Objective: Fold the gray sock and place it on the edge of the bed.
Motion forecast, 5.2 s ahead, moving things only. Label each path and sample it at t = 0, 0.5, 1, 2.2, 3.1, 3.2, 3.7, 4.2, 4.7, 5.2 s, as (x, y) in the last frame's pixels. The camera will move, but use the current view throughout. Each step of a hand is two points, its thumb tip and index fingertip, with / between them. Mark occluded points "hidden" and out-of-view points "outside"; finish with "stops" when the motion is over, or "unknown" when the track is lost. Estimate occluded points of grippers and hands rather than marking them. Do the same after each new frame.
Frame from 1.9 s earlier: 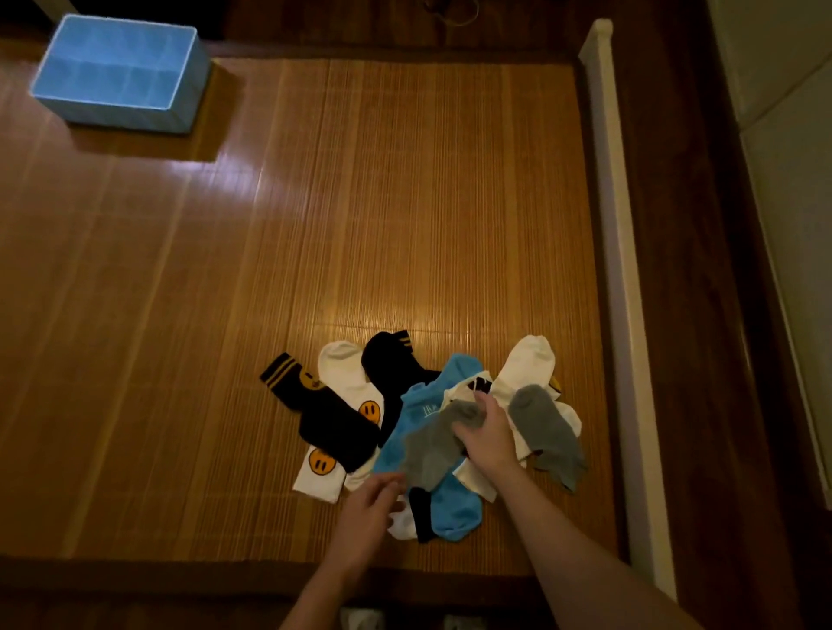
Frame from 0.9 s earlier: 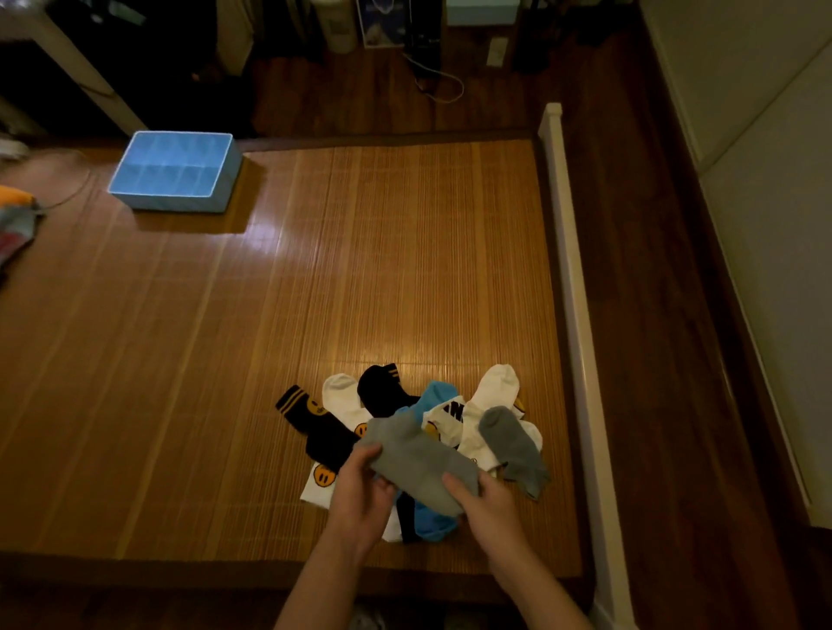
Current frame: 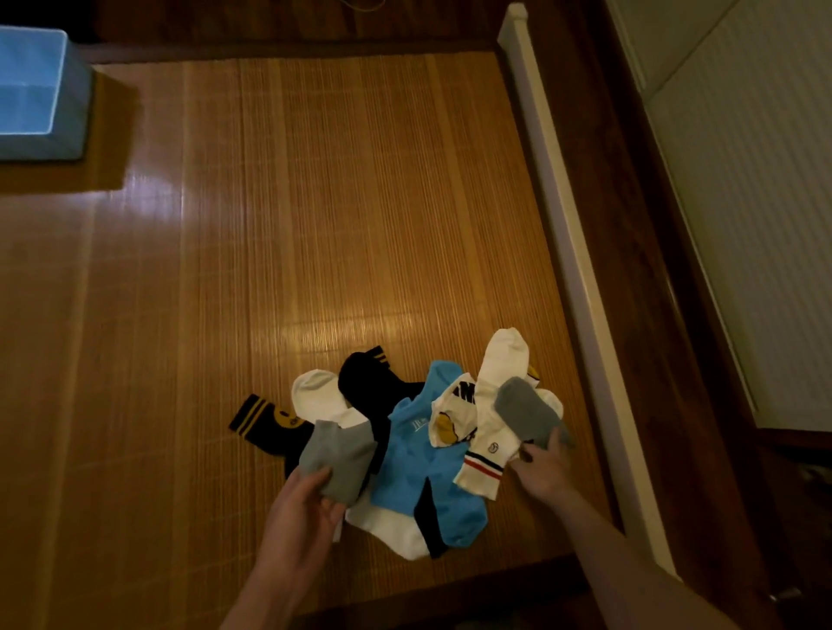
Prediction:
gray ankle sock: (338, 456) (410, 483) (486, 447) (529, 487) (577, 553) (609, 575) (533, 495) (551, 515) (627, 510) (706, 491)
gray ankle sock: (530, 413) (504, 434) (527, 488) (611, 448) (642, 553) (632, 545) (548, 475) (696, 415) (718, 525) (664, 465)
left hand: (327, 468)/(330, 446) (387, 482)/(388, 445) (485, 449)/(490, 439) (492, 459)/(502, 418) (627, 538)/(579, 436) (602, 515)/(586, 433) (418, 452)/(483, 396) (465, 447)/(507, 398) (586, 393)/(629, 350) (523, 339)/(622, 319)
right hand: (509, 456)/(515, 448) (522, 426)/(513, 404) (547, 487)/(539, 453) (616, 467)/(626, 454) (648, 525)/(627, 447) (676, 462)/(698, 326) (714, 407)/(671, 347) (827, 361)/(801, 374) (760, 444)/(683, 359) (640, 379)/(617, 380)

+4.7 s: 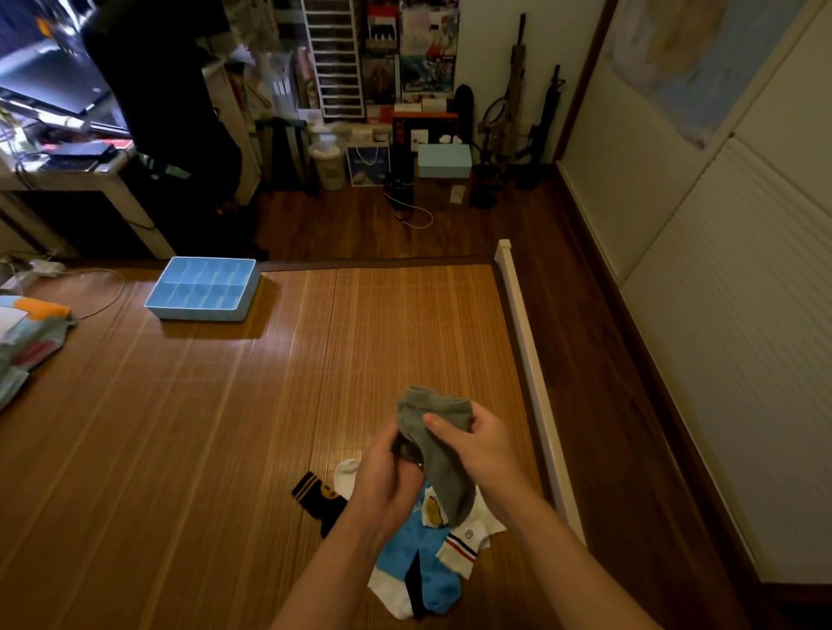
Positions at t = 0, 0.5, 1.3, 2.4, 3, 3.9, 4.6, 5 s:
gray ankle sock: (413, 435) (423, 427) (414, 432) (442, 449) (435, 456) (450, 469) (452, 486) (441, 504)
gray ankle sock: (442, 448) (440, 439) (422, 438) (442, 449) (435, 456) (450, 469) (452, 486) (441, 504)
left hand: (412, 412)/(437, 409) (402, 400)/(432, 399) (391, 396)/(411, 395) (436, 460)/(438, 449) (417, 417)/(433, 431) (443, 485)/(457, 484) (448, 474)/(462, 486) (430, 467)/(470, 479)
right hand: (425, 413)/(431, 405) (414, 405)/(416, 408) (416, 398)/(426, 390) (468, 391)/(462, 391) (447, 401)/(447, 396) (454, 425)/(452, 401) (460, 431)/(455, 414) (454, 494)/(431, 470)

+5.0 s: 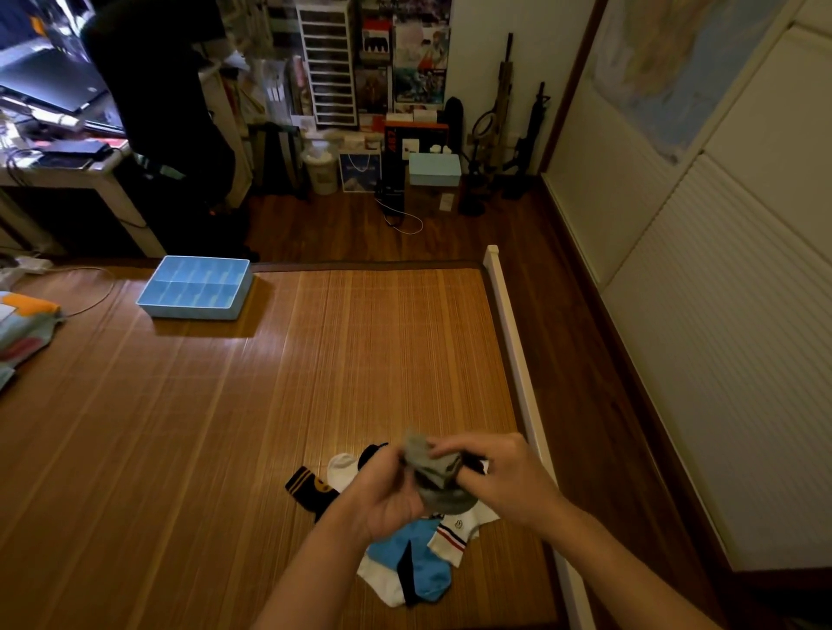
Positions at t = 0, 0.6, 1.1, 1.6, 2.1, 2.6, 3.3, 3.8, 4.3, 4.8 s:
gray ankle sock: (439, 475) (425, 441) (432, 446) (430, 446) (443, 451) (444, 458) (442, 456) (444, 451) (442, 443) (436, 442)
gray ankle sock: (439, 475) (425, 441) (432, 446) (430, 446) (443, 451) (444, 458) (442, 456) (444, 451) (442, 443) (436, 442)
left hand: (429, 443)/(466, 453) (417, 426)/(418, 403) (420, 422)/(423, 405) (422, 432)/(419, 403) (432, 436)/(437, 421) (432, 428)/(435, 429) (430, 416)/(441, 421) (433, 431)/(439, 415) (437, 426)/(443, 416) (430, 435)/(441, 410)
right hand: (452, 465)/(431, 443) (447, 436)/(457, 441) (442, 422)/(442, 423) (439, 423)/(456, 398) (453, 418)/(449, 413) (453, 426)/(449, 414) (462, 426)/(445, 417) (452, 428)/(443, 418) (449, 429)/(442, 412) (441, 437)/(438, 417)

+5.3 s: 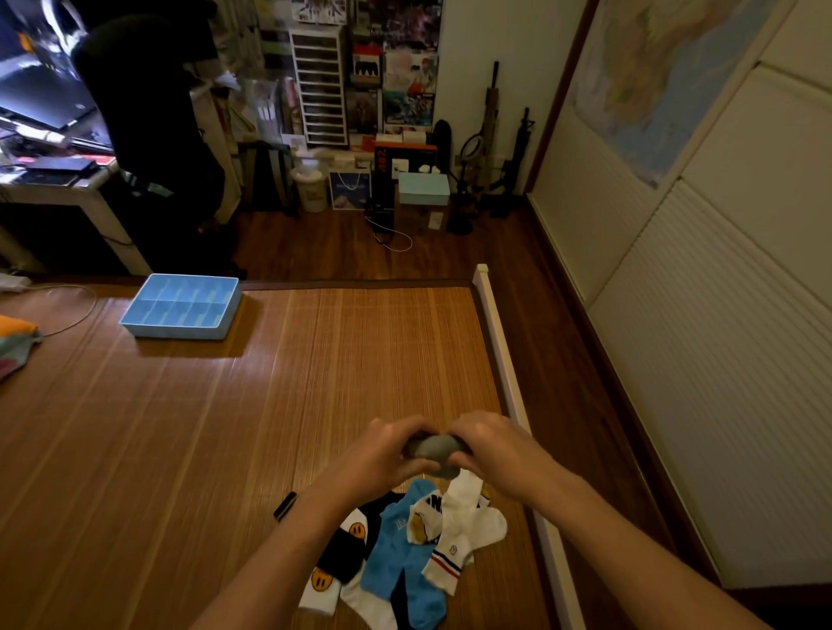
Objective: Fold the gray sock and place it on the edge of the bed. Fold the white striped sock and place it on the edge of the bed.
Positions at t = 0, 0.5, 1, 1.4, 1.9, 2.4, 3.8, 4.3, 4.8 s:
gray ankle sock: (438, 452) (443, 456) (457, 465) (465, 489) (537, 529) (543, 542) (540, 561) stops
gray ankle sock: (438, 452) (443, 456) (457, 465) (465, 489) (537, 529) (543, 542) (540, 561) stops
white sock with red and navy stripes: (460, 540) (460, 540) (460, 540) (460, 540) (460, 540) (460, 540) (460, 540) (448, 524) (411, 515)
left hand: (438, 458)/(442, 429) (440, 459)/(452, 434) (468, 479)/(466, 463) (469, 484)/(465, 490) (471, 506)/(474, 518) (443, 541)/(447, 556) (382, 523)/(397, 536) (333, 556)/(348, 567) (384, 474)/(407, 490)
right hand: (443, 451)/(438, 437) (437, 473)/(430, 432) (461, 474)/(466, 457) (475, 514)/(471, 468) (535, 540)/(537, 541) (543, 554)/(552, 550) (444, 543)/(450, 537) (450, 522)/(451, 532) (415, 501)/(414, 496)

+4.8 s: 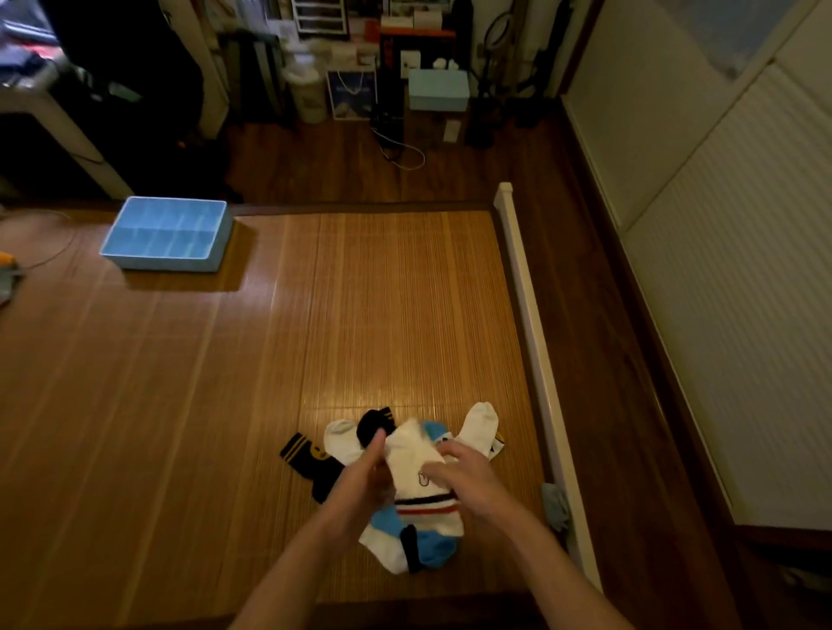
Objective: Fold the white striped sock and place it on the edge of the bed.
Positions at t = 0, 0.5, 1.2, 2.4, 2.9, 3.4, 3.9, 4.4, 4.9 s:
white sock with red and navy stripes: (420, 478) (414, 418) (448, 428) (346, 476) (339, 472) (332, 468) (421, 403) (394, 367) (381, 367)
white sock with red and navy stripes: (477, 430) (477, 430) (477, 430) (477, 430) (477, 430) (484, 445) (451, 441) (440, 416) (449, 403)
left hand: (388, 436)/(415, 451) (375, 403)/(391, 392) (457, 482)/(450, 403) (348, 463)/(351, 455) unknown
right hand: (424, 465)/(424, 459) (482, 432)/(477, 437) (460, 400)/(442, 408) (488, 490)/(481, 493) (470, 486)/(468, 491) (493, 446)/(487, 434) (463, 400)/(441, 390) (455, 382)/(459, 374) (449, 385)/(450, 369)

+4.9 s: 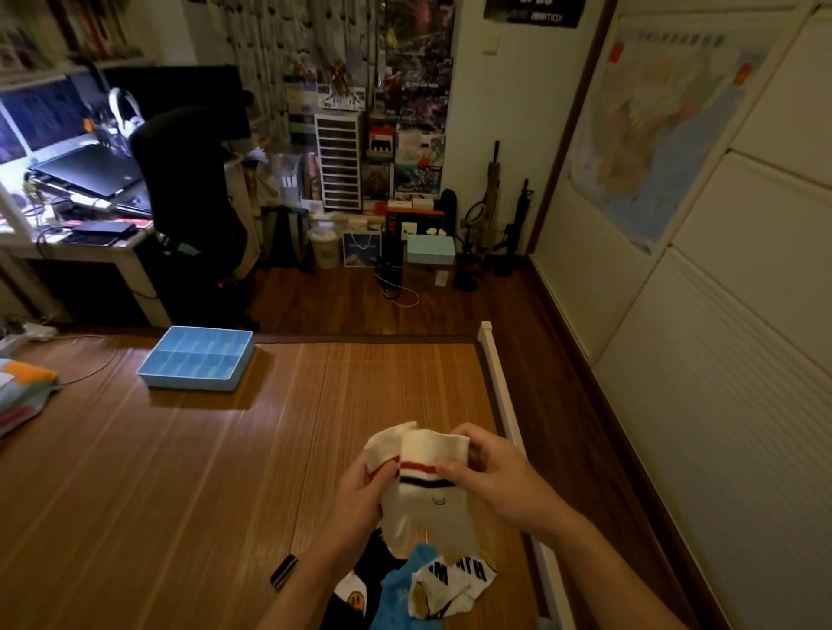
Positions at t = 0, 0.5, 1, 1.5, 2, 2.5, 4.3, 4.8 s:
white sock with red and navy stripes: (387, 461) (403, 436) (409, 485) (419, 513) (414, 518) (435, 504) (443, 492) (386, 540)
white sock with red and navy stripes: (438, 490) (431, 515) (425, 495) (425, 508) (421, 511) (439, 496) (448, 481) (395, 524)
left hand: (401, 455)/(407, 438) (398, 442)/(417, 441) (409, 454)/(428, 449) (394, 449)/(429, 457) (411, 473)/(426, 475) (431, 516)/(435, 503) (401, 557)/(398, 531) unknown
right hand: (436, 460)/(437, 452) (420, 473)/(415, 459) (422, 453)/(428, 443) (424, 460)/(434, 463) (425, 467)/(428, 464) (478, 430)/(462, 438) (466, 442)/(458, 431) (358, 588)/(326, 554)

